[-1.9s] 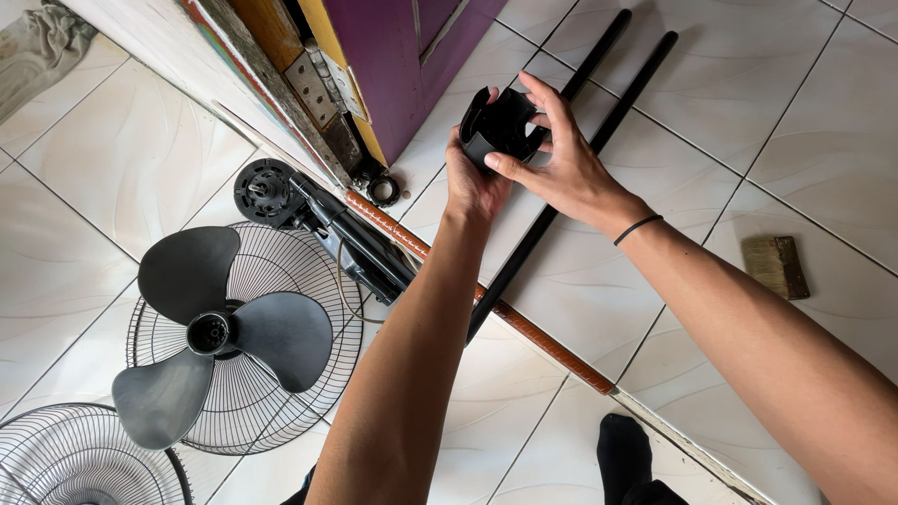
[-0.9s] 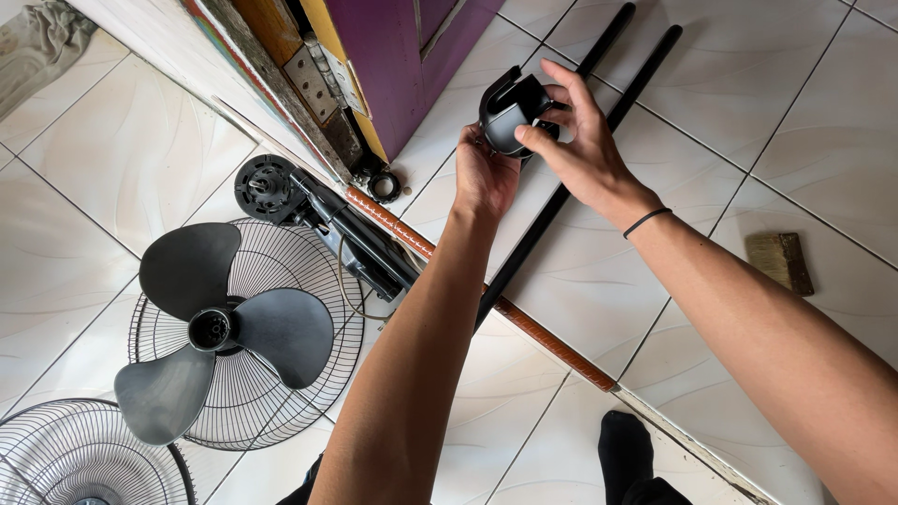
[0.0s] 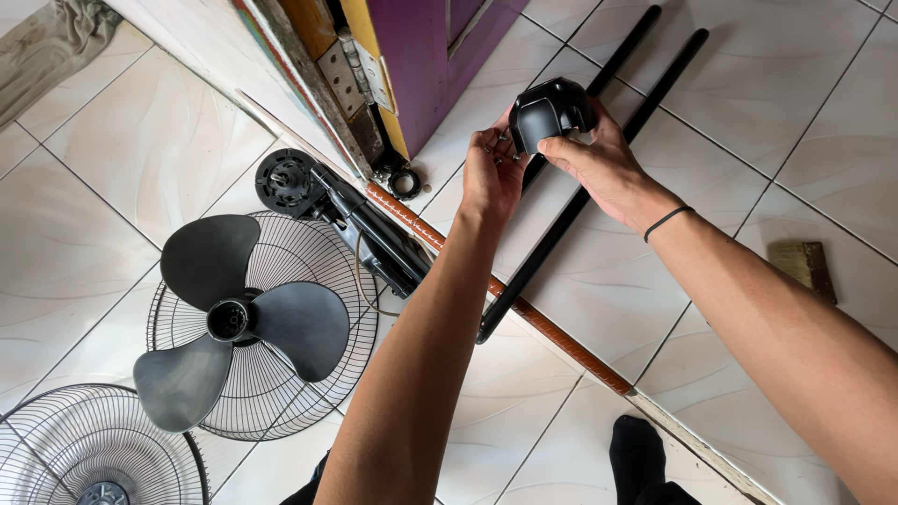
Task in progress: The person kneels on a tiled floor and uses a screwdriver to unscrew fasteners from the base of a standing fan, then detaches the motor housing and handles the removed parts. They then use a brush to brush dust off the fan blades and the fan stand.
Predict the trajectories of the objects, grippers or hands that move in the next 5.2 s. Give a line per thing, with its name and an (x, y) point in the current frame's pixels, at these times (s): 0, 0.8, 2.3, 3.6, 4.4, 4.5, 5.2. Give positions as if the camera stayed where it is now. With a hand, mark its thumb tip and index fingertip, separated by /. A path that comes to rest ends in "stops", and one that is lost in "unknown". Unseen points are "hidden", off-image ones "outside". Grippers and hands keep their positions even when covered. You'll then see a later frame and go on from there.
black plastic dome-shaped base cover: (551, 115) (473, 138) (456, 140) stops
small metal screws: (502, 149) (410, 198) (392, 203) hidden hidden hidden hidden
left hand: (491, 134)/(517, 111) (377, 188)/(407, 158) (373, 191)/(390, 165) (372, 175)/(400, 145) (373, 181)/(407, 152) (373, 181)/(408, 153) (352, 185)/(408, 151)
right hand: (544, 146)/(555, 97) (467, 180)/(501, 112) (407, 186)/(413, 181) (391, 211)/(387, 198) (386, 206)/(380, 189) (389, 207)/(386, 193) (391, 207)/(388, 198)

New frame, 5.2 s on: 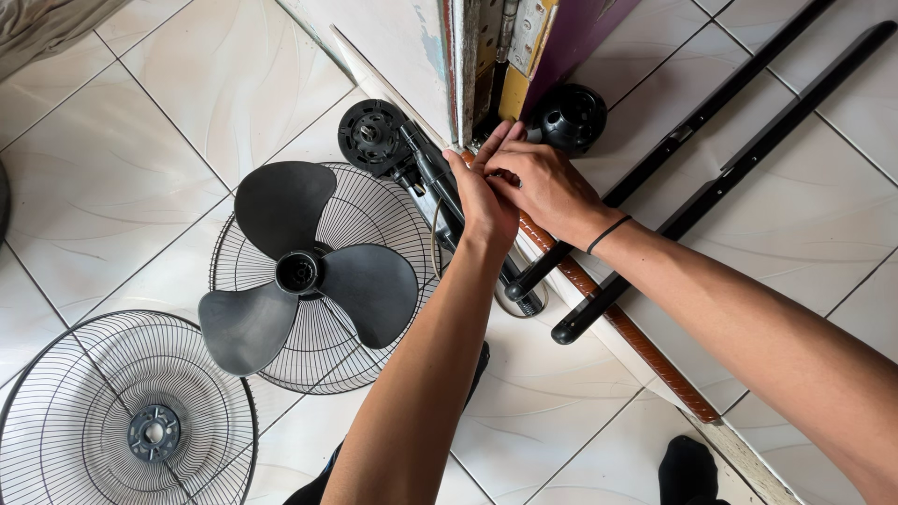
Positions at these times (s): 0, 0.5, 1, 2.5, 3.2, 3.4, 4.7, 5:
long black fan base bar: (731, 171) (731, 171) (731, 171) (731, 171) (731, 171) (711, 181) (692, 145) (683, 153)
left hand: (443, 151)/(509, 121) (437, 150)/(506, 123) (429, 155)/(472, 145) (499, 147)/(529, 164) (708, 184)/(676, 175) (701, 215)/(672, 179) (612, 195)/(608, 139) (571, 201)/(561, 154)
right hand: (492, 183)/(489, 173) (501, 171)/(499, 165) (508, 158)/(509, 148) (578, 183)/(586, 180) (822, 237)/(831, 236) (857, 274)/(883, 250) outside outside

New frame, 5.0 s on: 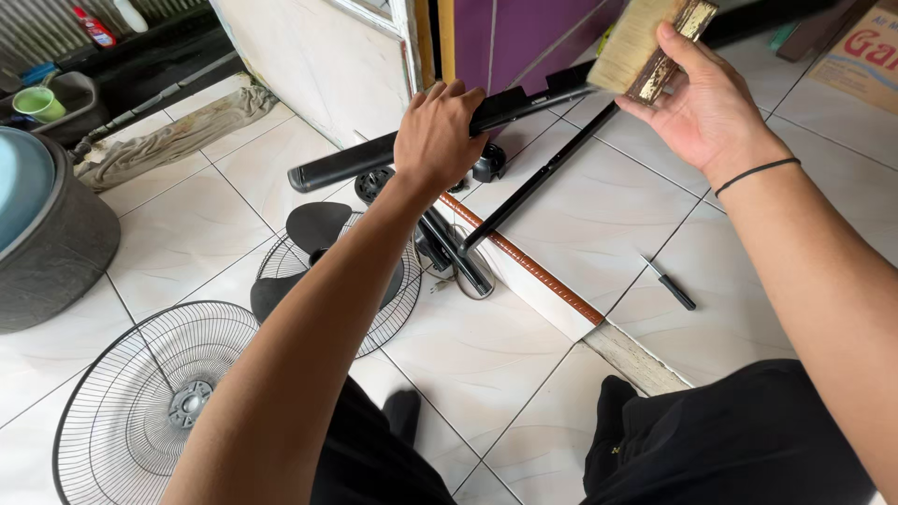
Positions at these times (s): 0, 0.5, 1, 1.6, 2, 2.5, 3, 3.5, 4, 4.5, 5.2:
long black fan base bar: (533, 98) (516, 126) (497, 153) (497, 158) (533, 158) (506, 156) (475, 143) (468, 161) (455, 153) (460, 159) (448, 163)
wide brush with pale bristles: (651, 46) (592, 65) (558, 116) (565, 117) (568, 103) (546, 118) (535, 96) (517, 112) (508, 111) (507, 129) (597, 100)
left hand: (484, 132)/(476, 106) (463, 141)/(472, 103) (454, 167)/(506, 114) (482, 151)/(531, 96) (508, 178)/(525, 122) (478, 168)/(502, 127) (474, 159)/(470, 106) (454, 168)/(470, 123) (436, 164)/(449, 123) (436, 162)/(479, 113) (439, 169)/(460, 128)
right hand: (672, 31)/(654, 23) (611, 56)/(595, 61) (573, 113)/(564, 111) (577, 114)/(576, 103) (572, 115)/(588, 91) (562, 148)/(576, 132) (549, 118)/(572, 99) (536, 148)/(558, 133) (520, 138)/(545, 132) (531, 160)/(545, 155) (609, 119)/(623, 124)

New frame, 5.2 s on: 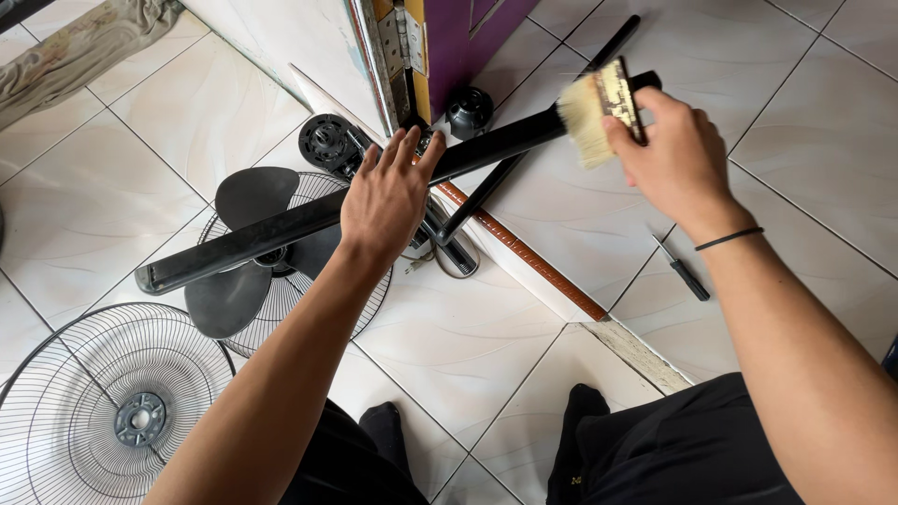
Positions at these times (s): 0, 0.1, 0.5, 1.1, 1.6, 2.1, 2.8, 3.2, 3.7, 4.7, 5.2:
long black fan base bar: (424, 173) (424, 173) (423, 178) (424, 186) (424, 178) (436, 174) (438, 191) (474, 188) (508, 222) (467, 170) (458, 174)
wide brush with pale bristles: (600, 112) (623, 109) (675, 100) (508, 170) (642, 104) (580, 132) (581, 134) (605, 65) (587, 78) (609, 94) (521, 162)
left hand: (415, 179)/(436, 131) (413, 180)/(434, 134) (420, 183)/(433, 139) (425, 192)/(441, 145) (422, 181)/(438, 139) (424, 179)/(451, 130) (430, 196)/(470, 146) (465, 204)/(481, 152) (514, 242)/(504, 240) (441, 167)/(475, 114) (430, 170)/(466, 116)
right hand: (606, 121)/(621, 126) (629, 119)/(643, 128) (668, 108)/(689, 104) (508, 190)/(527, 177) (640, 117)/(658, 124) (590, 146)/(601, 152) (589, 145)/(612, 144) (605, 89)/(632, 91) (595, 94)/(621, 99) (616, 99)/(637, 103) (534, 161)/(566, 176)

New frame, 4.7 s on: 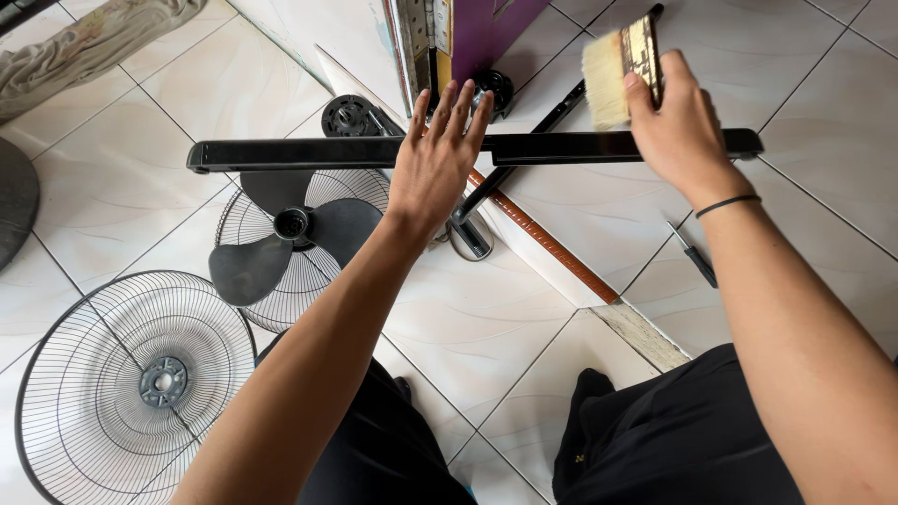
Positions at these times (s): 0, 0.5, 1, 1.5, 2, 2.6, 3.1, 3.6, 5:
long black fan base bar: (477, 150) (468, 153) (454, 157) (459, 155) (445, 158) (439, 157) (438, 148) (426, 148) (448, 153)
wide brush with pale bristles: (622, 73) (531, 140) (584, 105) (528, 149) (568, 109) (564, 117) (540, 127) (625, 113) (559, 97)
left hand: (451, 147)/(486, 93) (441, 149)/(477, 94) (445, 156)/(472, 103) (442, 153)/(473, 101) (431, 154)/(475, 105) (421, 154)/(468, 104) (415, 143)/(461, 99) (407, 146)/(456, 99) (435, 148)/(472, 108)
right hand: (629, 78)/(650, 84) (545, 138)/(576, 154) (572, 107)/(608, 110) (542, 150)/(555, 163) (563, 109)/(588, 115) (560, 119)/(586, 125) (546, 130)/(565, 146) (630, 112)/(651, 131) (560, 104)/(591, 111)

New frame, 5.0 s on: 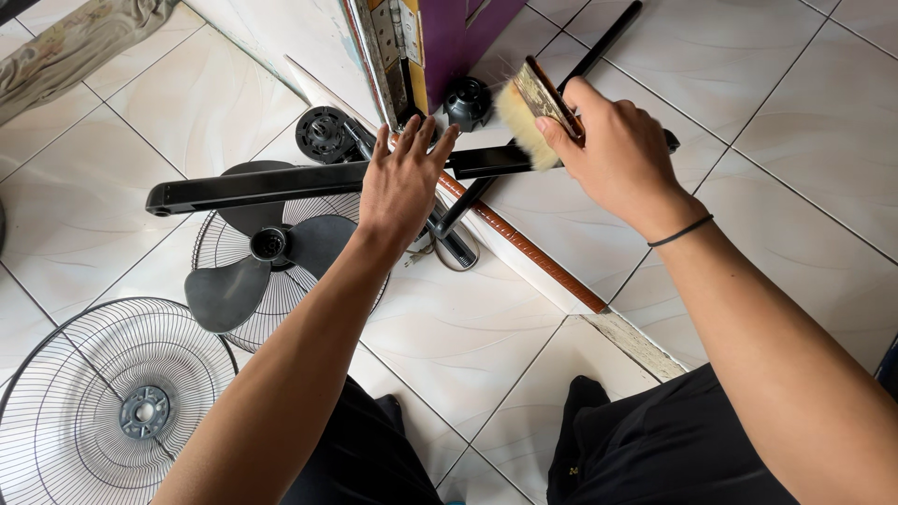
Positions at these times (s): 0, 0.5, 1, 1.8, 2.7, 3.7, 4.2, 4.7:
long black fan base bar: (429, 168) (433, 170) (439, 170) (430, 173) (405, 172) (409, 165) (410, 163) (426, 163)
wide brush with pale bristles: (537, 112) (547, 128) (519, 150) (528, 131) (653, 97) (716, 60) (677, 44) (491, 150)
left hand: (417, 164)/(452, 121) (419, 165)/(455, 124) (424, 166)/(457, 125) (423, 172)/(457, 131) (394, 171)/(423, 132) (392, 163)/(411, 139) (392, 165)/(413, 138) (397, 168)/(423, 134)
right hand: (538, 120)/(571, 125) (547, 130)/(566, 125) (530, 147)/(548, 159) (534, 128)/(550, 137) (650, 93)/(676, 95) (697, 94)/(715, 63) (661, 73)/(682, 50) (501, 171)/(523, 162)

